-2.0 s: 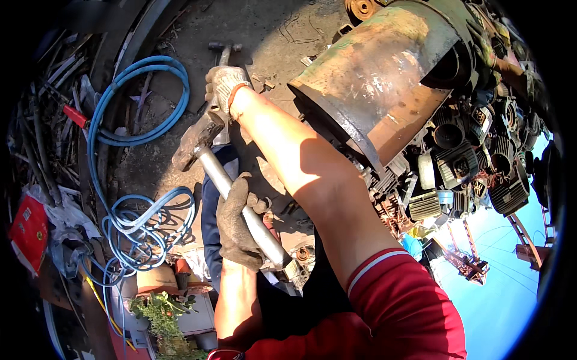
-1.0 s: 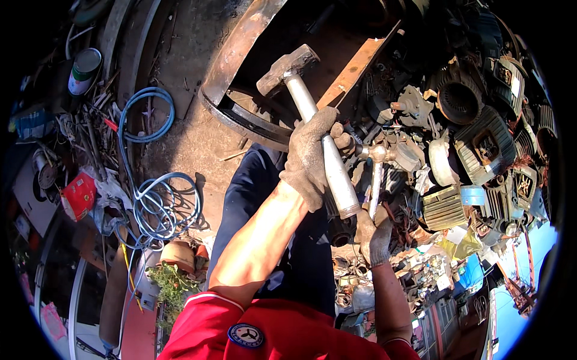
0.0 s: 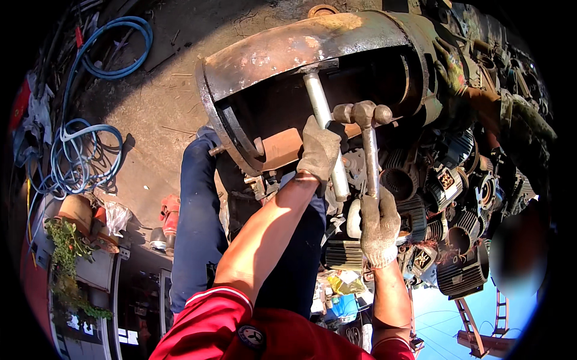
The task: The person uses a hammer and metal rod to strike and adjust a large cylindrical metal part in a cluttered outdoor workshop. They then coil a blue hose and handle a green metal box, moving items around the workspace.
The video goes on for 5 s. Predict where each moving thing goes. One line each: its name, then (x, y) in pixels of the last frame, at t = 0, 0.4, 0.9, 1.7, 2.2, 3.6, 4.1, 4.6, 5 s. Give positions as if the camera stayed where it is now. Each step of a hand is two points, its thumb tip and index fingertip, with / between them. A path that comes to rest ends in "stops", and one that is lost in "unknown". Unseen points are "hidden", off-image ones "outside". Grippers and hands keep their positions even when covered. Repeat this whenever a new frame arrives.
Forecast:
small sledgehammer with silver pipe handle: (319, 102) (318, 102) (321, 98) (318, 109) (324, 95) (321, 103) (327, 102) (334, 98) (339, 97)
ball-peen hammer with metal handle: (371, 153) (343, 63) (333, 74) (340, 64) (348, 67) (340, 77) (416, 65) (367, 72) (376, 67)
left hand: (341, 117)/(337, 122) (343, 114)/(335, 119) (344, 110)/(338, 114) (343, 118)/(340, 119) (346, 108)/(339, 110) (341, 118)/(335, 120) (351, 111)/(346, 113) (359, 112)/(352, 114) (363, 113)/(355, 117)
right hand: (365, 203)/(368, 194) (366, 115)/(371, 104) (358, 109)/(360, 106) (365, 111)/(376, 110) (364, 108)/(371, 104) (368, 115)/(372, 109) (406, 120)/(403, 111) (383, 116)/(379, 110) (384, 115)/(380, 108)

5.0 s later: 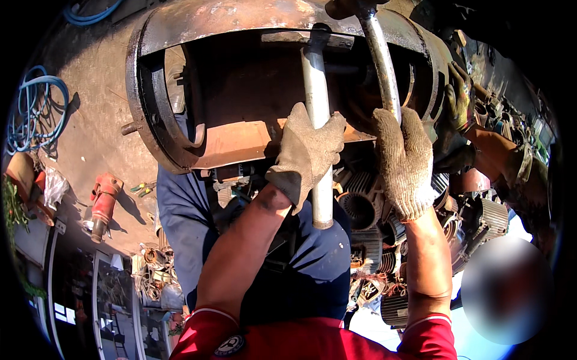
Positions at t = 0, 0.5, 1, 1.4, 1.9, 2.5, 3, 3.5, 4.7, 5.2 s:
small sledgehammer with silver pipe handle: (316, 90) (329, 89) (310, 113) (318, 93) (293, 102) (286, 90) (281, 134) (297, 102) (328, 111) (297, 87)
ball-peen hammer with metal handle: (381, 58) (411, 67) (439, 77) (376, 55) (399, 70) (516, 70) (434, 97) (392, 158) (422, 56) (378, 53)
left hand: (344, 118)/(331, 121) (342, 114)/(332, 118) (332, 135)/(322, 134) (344, 120)/(335, 117) (321, 127)/(312, 126) (319, 125)/(308, 122) (307, 159)/(302, 159) (330, 131)/(319, 130) (347, 146)/(338, 142) (322, 118)/(312, 114)
right hand: (375, 127)/(372, 116) (503, 134)/(486, 123) (406, 149)/(411, 131) (385, 129)/(382, 112) (385, 141)/(379, 115) (447, 135)/(450, 106) (381, 175)/(386, 161) (367, 209)/(368, 202) (405, 118)/(411, 127) (392, 114)/(398, 115)

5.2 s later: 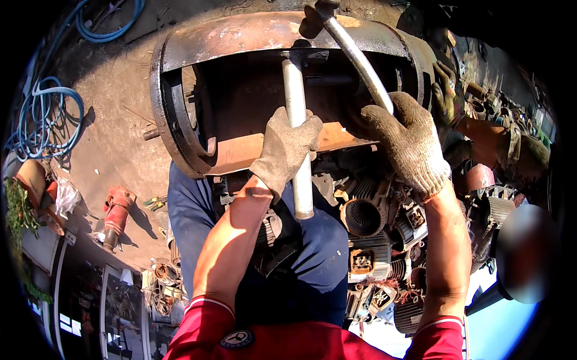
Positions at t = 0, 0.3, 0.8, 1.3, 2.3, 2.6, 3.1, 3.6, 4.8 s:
small sledgehammer with silver pipe handle: (295, 96) (294, 95) (325, 98) (315, 105) (306, 88) (276, 114) (244, 132) (235, 122) (230, 108)
ball-peen hammer with metal handle: (357, 58) (428, 45) (435, 78) (379, 65) outside outside outside outside (257, 10)
left hand: (318, 121)/(310, 119) (320, 122)/(312, 121) (347, 125)/(338, 123) (337, 131)/(325, 130) (326, 101)/(317, 105) (298, 131)/(291, 131) (273, 147)/(267, 150) (261, 138)/(256, 138) (257, 132)/(251, 131)
right hand: (374, 108)/(382, 110) (400, 101)/(409, 97) (419, 128)/(420, 129) (383, 125)/(394, 125) (393, 44)/(403, 31) (383, 22)/(393, 20) (274, 21)/(298, 12) (304, 50)/(324, 32) (229, 105)/(259, 92)

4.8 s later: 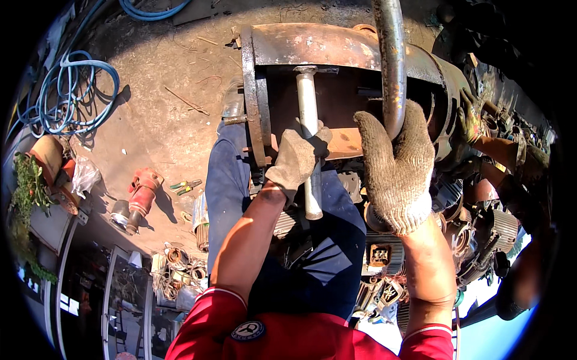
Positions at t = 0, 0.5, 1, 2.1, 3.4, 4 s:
small sledgehammer with silver pipe handle: (308, 108) (305, 123) (312, 179) (339, 101) (323, 101) (322, 110)
ball-peen hammer with metal handle: (392, 58) (421, 121) (366, 251) (432, 91) (424, 17) (373, 17)
left hand: (333, 133)/(323, 131) (319, 131)/(316, 135) (324, 199)/(317, 199) (361, 116)/(350, 118) (341, 123)/(337, 126) (341, 131)/(334, 133)
right hand: (364, 120)/(378, 114) (403, 203)/(402, 186) (354, 289)/(354, 275) (408, 165)/(409, 152) (392, 61)/(402, 66) (408, 91)/(413, 81)

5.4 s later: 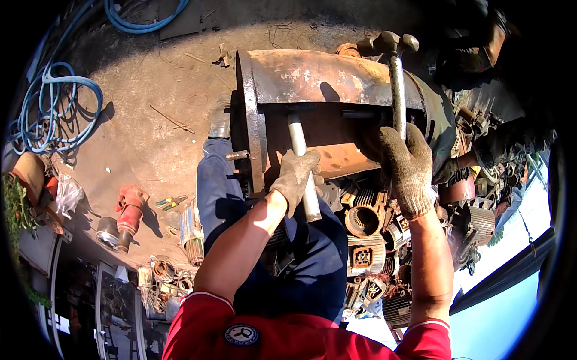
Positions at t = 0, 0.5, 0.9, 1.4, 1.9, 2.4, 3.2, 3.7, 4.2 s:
small sledgehammer with silver pipe handle: (298, 142) (307, 129) (315, 135) (308, 128) (308, 132) (325, 127) (330, 127) (322, 132) (325, 125)
ball-peen hammer with metal handle: (397, 83) (511, 54) (422, 64) (523, 61) (440, 45) (415, 58) (382, 78) (370, 80) (377, 48)
left hand: (321, 151)/(317, 153) (330, 144)/(323, 143) (335, 148)/(326, 149) (331, 144)/(323, 144) (327, 148)/(318, 149) (336, 142)/(329, 142) (347, 139)/(339, 138) (338, 142)/(330, 143) (342, 138)/(334, 137)
right hand: (384, 130)/(387, 139) (464, 103)/(461, 85) (408, 122)/(416, 110) (476, 88)/(472, 80) (417, 98)/(426, 93) (524, 129)/(523, 112) (389, 111)/(395, 117) (395, 119)/(398, 109) (393, 93)/(399, 87)

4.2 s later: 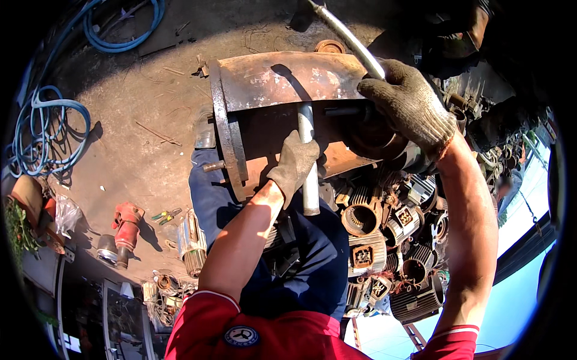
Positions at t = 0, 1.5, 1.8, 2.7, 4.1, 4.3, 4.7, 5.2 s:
small sledgehammer with silver pipe handle: (307, 129) (313, 137) (309, 149) (364, 204) (175, 276) (184, 305) (191, 309) (171, 284)
ball-peen hammer with metal handle: (350, 40) (442, 115) (385, 185) (363, 219) (204, 265) (200, 268) (173, 269) (214, 276)
left hand: (325, 140)/(318, 140) (329, 156)/(322, 156) (323, 169)/(313, 172) (367, 241)/(351, 235) (173, 309)/(154, 294) (184, 332)/(162, 320) (188, 335)/(162, 321) (168, 322)/(138, 301)
right hand: (371, 86)/(378, 79) (412, 146)/(413, 155) (370, 216)/(367, 219) (351, 243)/(348, 248) (191, 276)/(188, 274) (187, 277)/(182, 276) (162, 274)/(158, 276) (191, 287)/(187, 282)

